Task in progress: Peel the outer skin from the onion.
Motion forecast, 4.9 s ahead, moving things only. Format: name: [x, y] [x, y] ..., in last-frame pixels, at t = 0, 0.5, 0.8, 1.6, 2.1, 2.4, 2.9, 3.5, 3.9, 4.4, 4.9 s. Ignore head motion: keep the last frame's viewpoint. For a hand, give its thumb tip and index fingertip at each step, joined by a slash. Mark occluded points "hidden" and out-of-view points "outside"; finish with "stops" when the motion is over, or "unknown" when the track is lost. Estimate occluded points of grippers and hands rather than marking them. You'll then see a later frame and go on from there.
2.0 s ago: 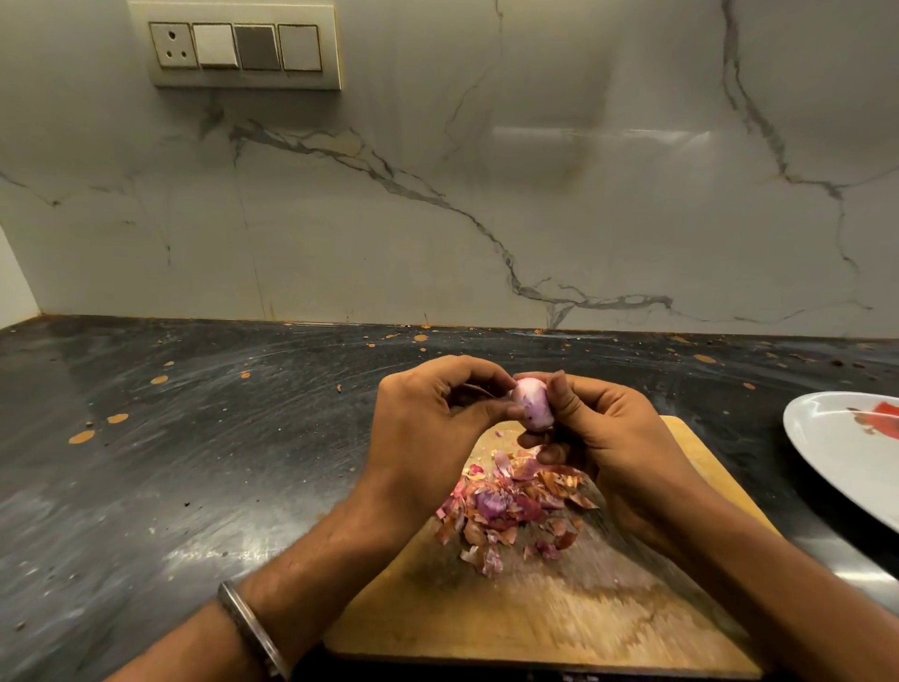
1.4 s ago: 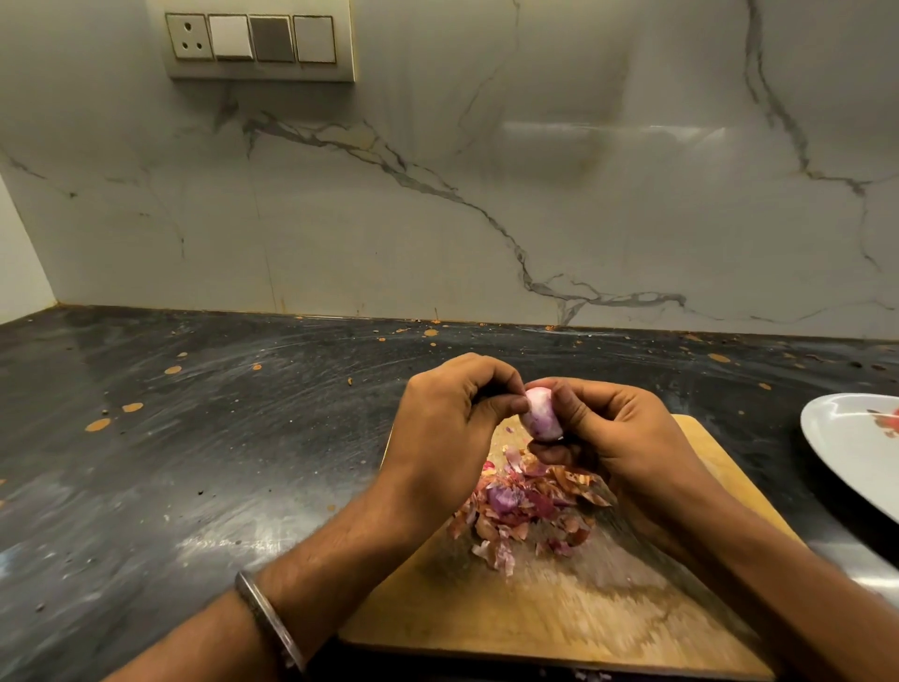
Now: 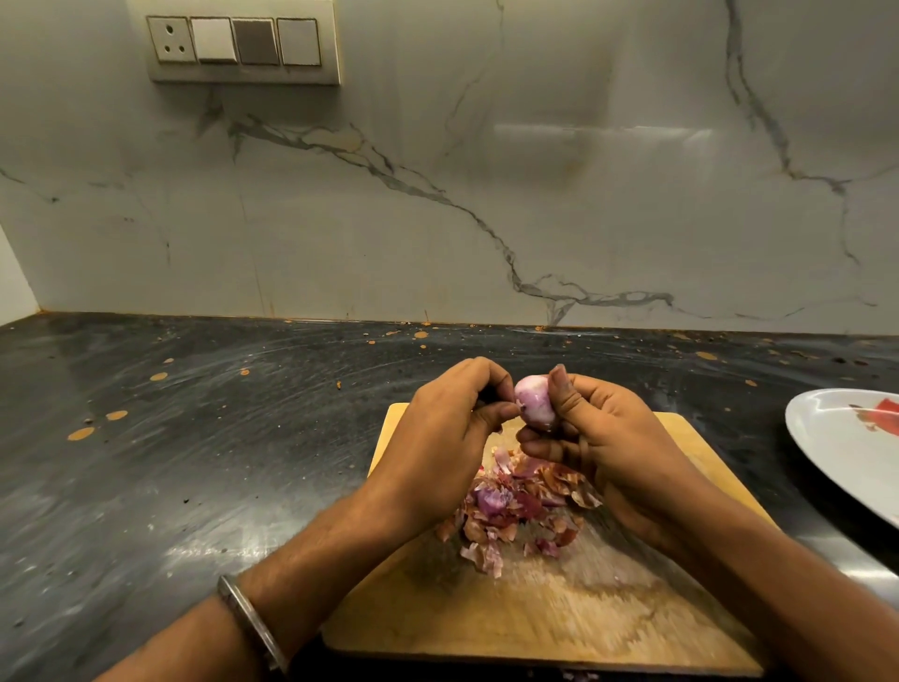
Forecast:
small red onion: [535, 401] [550, 386] [552, 382] [539, 391] [535, 398] [531, 395] [537, 379] [531, 392] [531, 395] [537, 391] [526, 396]
left hand: [506, 401]/[513, 403] [514, 407]/[511, 403] [516, 408]/[515, 411] [515, 395]/[520, 369] [512, 393]/[521, 379] [499, 382]/[511, 377] [459, 380]/[474, 409] [517, 394]/[516, 371] [499, 389]/[509, 369] [515, 393]/[518, 365] [506, 394]/[518, 373]
right hand: [552, 372]/[516, 390] [571, 364]/[545, 366] [570, 358]/[540, 367] [544, 396]/[533, 367] [527, 413]/[531, 375] [530, 407]/[529, 369] [554, 383]/[537, 354] [545, 400]/[529, 370] [526, 412]/[528, 380] [534, 406]/[534, 378] [524, 415]/[523, 390]

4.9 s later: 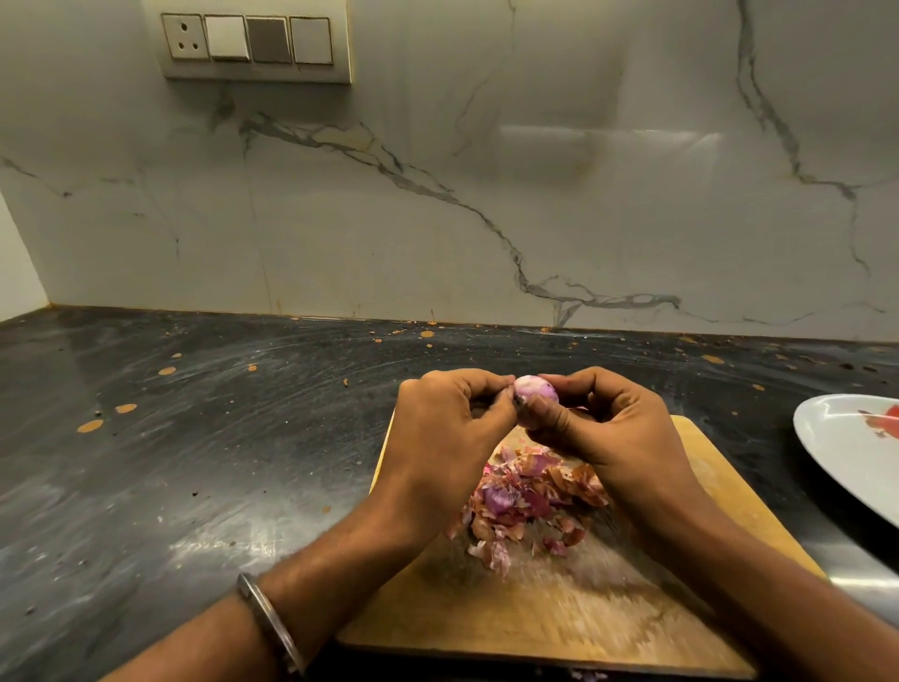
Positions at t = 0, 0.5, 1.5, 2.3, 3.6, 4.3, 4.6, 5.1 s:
small red onion: [535, 395] [531, 392] [542, 384] [548, 377] [541, 395] [537, 399] [535, 403] [539, 392]
left hand: [515, 392]/[528, 372] [497, 373]/[514, 370] [488, 379]/[515, 384] [497, 370]/[508, 389] [513, 386]/[525, 361] [517, 393]/[529, 385] [519, 397]/[527, 393] [515, 390]/[527, 361]
right hand: [534, 414]/[532, 389] [537, 406]/[535, 377] [565, 382]/[536, 362] [578, 356]/[523, 379] [541, 394]/[528, 372] [542, 395]/[528, 362] [530, 403]/[521, 366] [534, 401]/[527, 355]

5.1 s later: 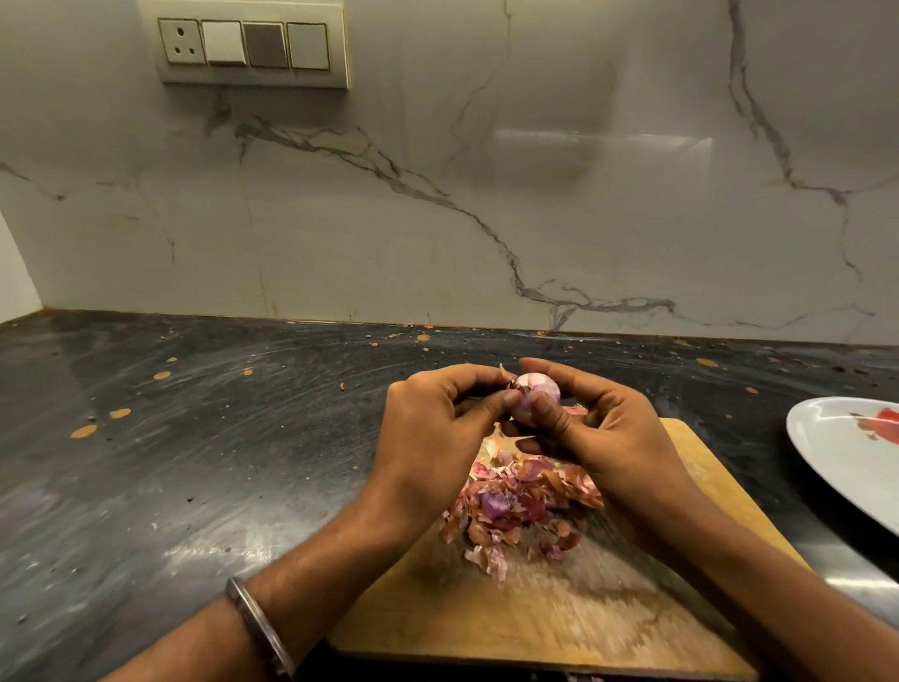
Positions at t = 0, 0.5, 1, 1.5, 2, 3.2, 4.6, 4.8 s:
left hand: [512, 395]/[523, 366] [510, 390]/[515, 382] [518, 395]/[525, 370] [501, 388]/[512, 378] [480, 387]/[502, 384] [510, 390]/[512, 380] [505, 397]/[512, 385] [487, 395]/[499, 390]
right hand: [530, 405]/[523, 360] [530, 410]/[516, 379] [527, 414]/[521, 368] [520, 422]/[516, 374] [537, 407]/[521, 372] [546, 400]/[531, 373] [525, 423]/[536, 390] [539, 413]/[531, 379]

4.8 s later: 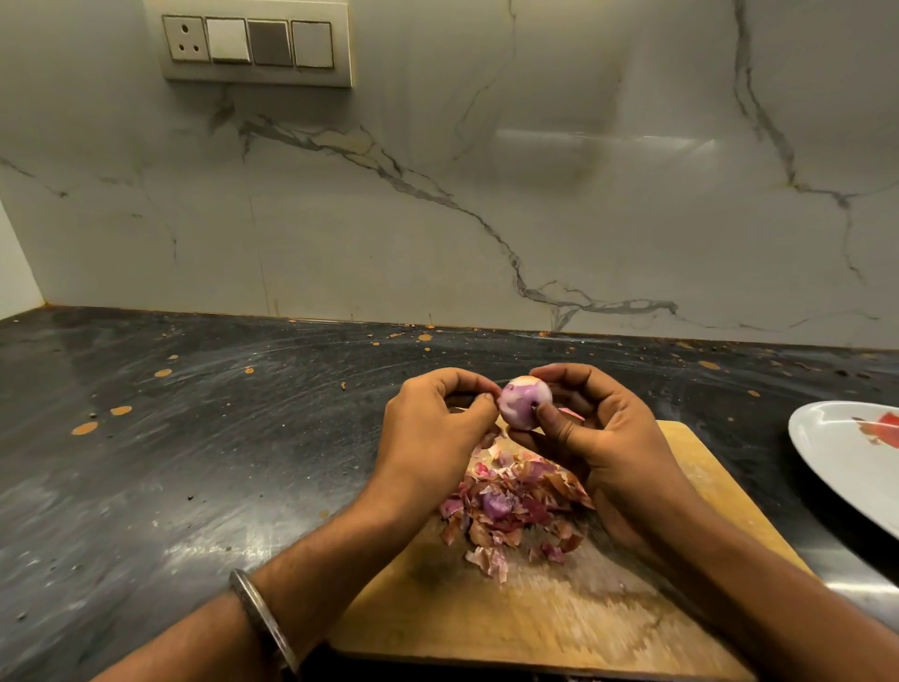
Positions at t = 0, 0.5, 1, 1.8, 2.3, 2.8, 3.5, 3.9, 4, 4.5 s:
left hand: [490, 396]/[501, 391] [498, 399]/[512, 423] [506, 399]/[515, 389] [474, 382]/[483, 416] [505, 398]/[511, 393] [510, 401]/[517, 400] [492, 386]/[497, 388] [475, 383]/[477, 428] [495, 389]/[488, 441] [511, 403]/[516, 388]
right hand: [541, 415]/[534, 381] [560, 387]/[533, 370] [550, 400]/[535, 379] [553, 398]/[532, 374] [551, 404]/[530, 382] [539, 409]/[530, 384] [546, 406]/[528, 378] [558, 396]/[533, 373] [560, 390]/[533, 374] [553, 400]/[540, 381]

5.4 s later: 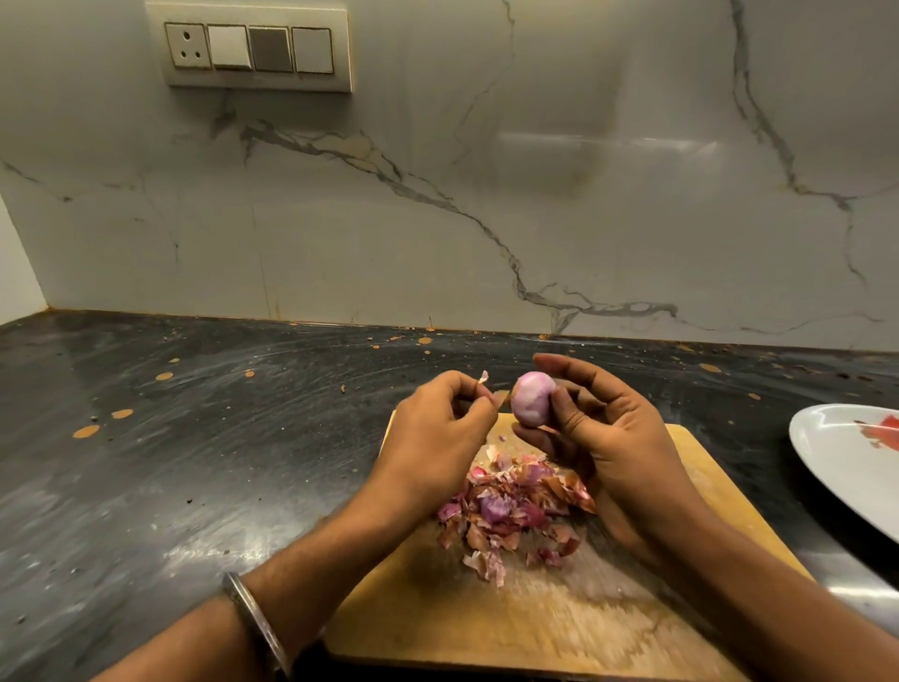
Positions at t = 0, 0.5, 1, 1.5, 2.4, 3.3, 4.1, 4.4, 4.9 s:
left hand: [488, 393]/[497, 407] [516, 414]/[509, 433] [509, 405]/[512, 393] [522, 404]/[524, 376] [509, 407]/[523, 400] [515, 410]/[523, 403] [505, 392]/[520, 403] [508, 390]/[530, 414] [510, 397]/[509, 394]
right hand: [553, 398]/[536, 367] [567, 386]/[536, 368] [566, 372]/[523, 376] [568, 370]/[513, 404] [555, 379]/[515, 410] [561, 373]/[507, 421] [510, 431]/[523, 377] [518, 434]/[522, 375] [531, 425]/[531, 362]

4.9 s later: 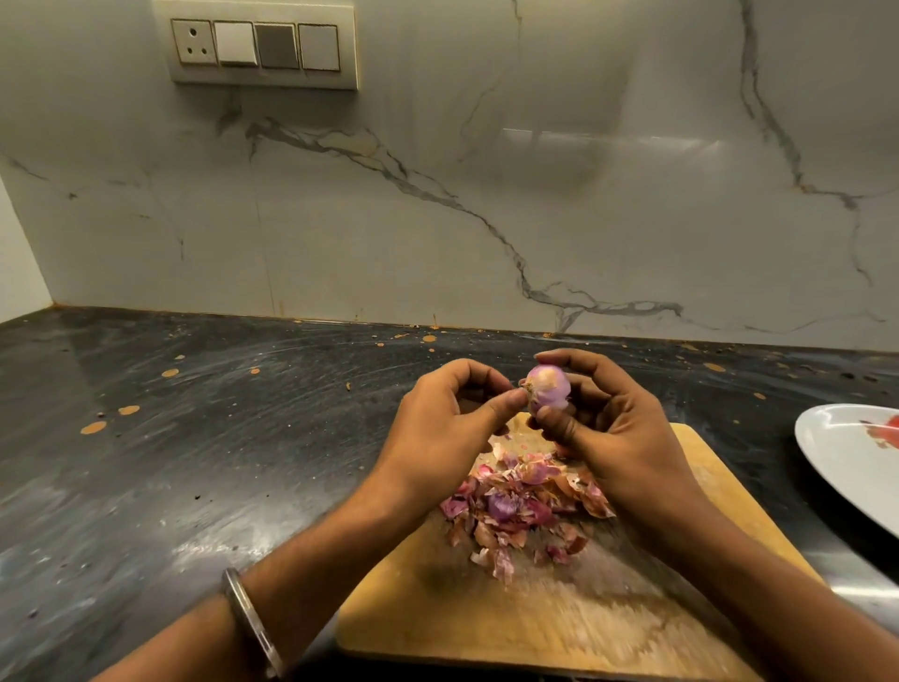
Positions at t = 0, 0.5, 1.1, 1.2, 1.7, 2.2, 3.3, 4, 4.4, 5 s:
small red onion: [546, 388] [542, 396] [546, 388] [545, 389] [542, 403] [545, 410] [548, 390] [539, 411] [540, 413] [547, 404]
left hand: [518, 395]/[516, 393] [510, 390]/[517, 398] [498, 372]/[487, 420] [507, 385]/[503, 401] [513, 401]/[523, 391] [517, 410]/[531, 409] [520, 408]/[521, 432] [522, 407]/[522, 396] [520, 410]/[520, 403] [522, 407]/[530, 409]
right hand: [540, 423]/[539, 361] [522, 436]/[528, 371] [547, 407]/[534, 346] [542, 407]/[532, 347] [520, 438]/[536, 379] [520, 440]/[536, 389] [542, 421]/[549, 369] [520, 444]/[530, 379] [517, 439]/[529, 379] [521, 431]/[537, 375]

